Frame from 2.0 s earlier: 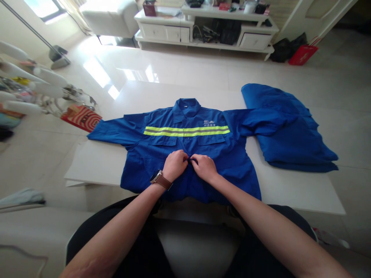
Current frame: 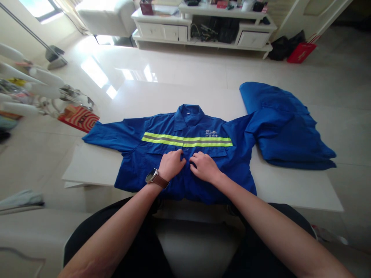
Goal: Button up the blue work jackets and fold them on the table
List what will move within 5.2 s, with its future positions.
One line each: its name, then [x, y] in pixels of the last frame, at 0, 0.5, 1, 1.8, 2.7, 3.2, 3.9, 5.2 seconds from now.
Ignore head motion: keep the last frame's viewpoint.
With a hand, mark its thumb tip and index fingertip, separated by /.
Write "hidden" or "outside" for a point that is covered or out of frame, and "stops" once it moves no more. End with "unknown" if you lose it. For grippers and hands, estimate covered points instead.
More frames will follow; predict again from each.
blue work jacket with reflective stripes: [185, 157] [187, 158] [188, 160] [188, 163] stops
left hand: [183, 159]/[184, 155] [187, 163]/[190, 163] [189, 164]/[188, 169] [185, 159]/[189, 153] [186, 159]/[192, 158] [188, 160]/[191, 160] [188, 158]/[189, 160] [187, 159]/[187, 159]
right hand: [191, 164]/[191, 165] [192, 165]/[189, 158] [194, 162]/[187, 159] [192, 158]/[193, 159] [195, 157]/[194, 156] [194, 158]/[193, 157] [194, 158]/[194, 157] [198, 152]/[196, 153]

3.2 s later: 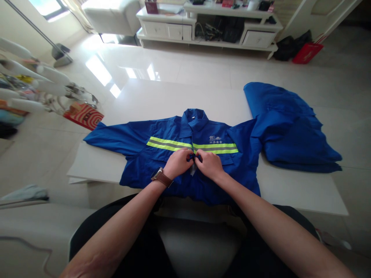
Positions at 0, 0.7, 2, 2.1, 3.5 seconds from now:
blue work jacket with reflective stripes: [194, 162] [193, 163] [194, 163] [195, 163] [185, 137]
left hand: [191, 160]/[194, 159] [191, 157]/[193, 159] [190, 158]/[191, 159] [190, 158]/[190, 158] [176, 151]/[173, 136]
right hand: [197, 158]/[196, 157] [197, 157]/[197, 157] [202, 152]/[200, 153] [203, 152]/[201, 153] [208, 154]/[208, 140]

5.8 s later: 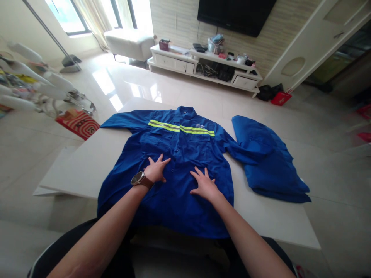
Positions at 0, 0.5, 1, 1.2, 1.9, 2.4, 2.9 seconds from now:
left hand: [163, 182]/[171, 158] [169, 183]/[175, 165] [173, 187]/[175, 167] [174, 191]/[174, 167] [173, 177]/[175, 160] [171, 184]/[173, 167] [172, 179]/[175, 164]
right hand: [191, 194]/[189, 172] [191, 183]/[195, 165] [191, 181]/[194, 166] [192, 183]/[194, 168] [191, 184]/[192, 166] [192, 188]/[192, 168] [195, 179]/[197, 165]

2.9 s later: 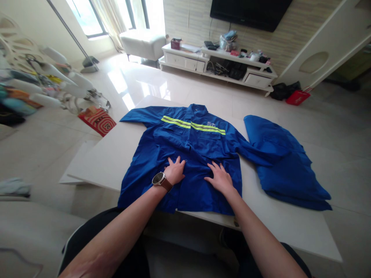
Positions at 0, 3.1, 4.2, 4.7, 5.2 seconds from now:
blue work jacket with reflective stripes: [188, 148] [192, 183] [199, 184] stops
left hand: [183, 176]/[186, 161] [107, 206]/[115, 195] [112, 243]/[118, 235] [113, 235]/[120, 224] [112, 235]/[120, 224]
right hand: [206, 177]/[208, 164] outside/[282, 272] outside outside outside/[287, 274]

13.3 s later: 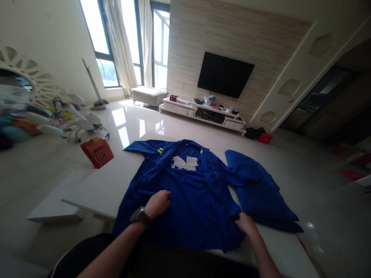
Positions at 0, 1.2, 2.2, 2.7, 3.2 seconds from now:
blue work jacket with reflective stripes: [183, 188] [181, 177] [186, 178] [190, 172] [192, 177]
left hand: [166, 201]/[169, 204] [170, 187]/[170, 176] [180, 192]/[181, 191] [179, 207]/[172, 212] [169, 226]/[169, 221]

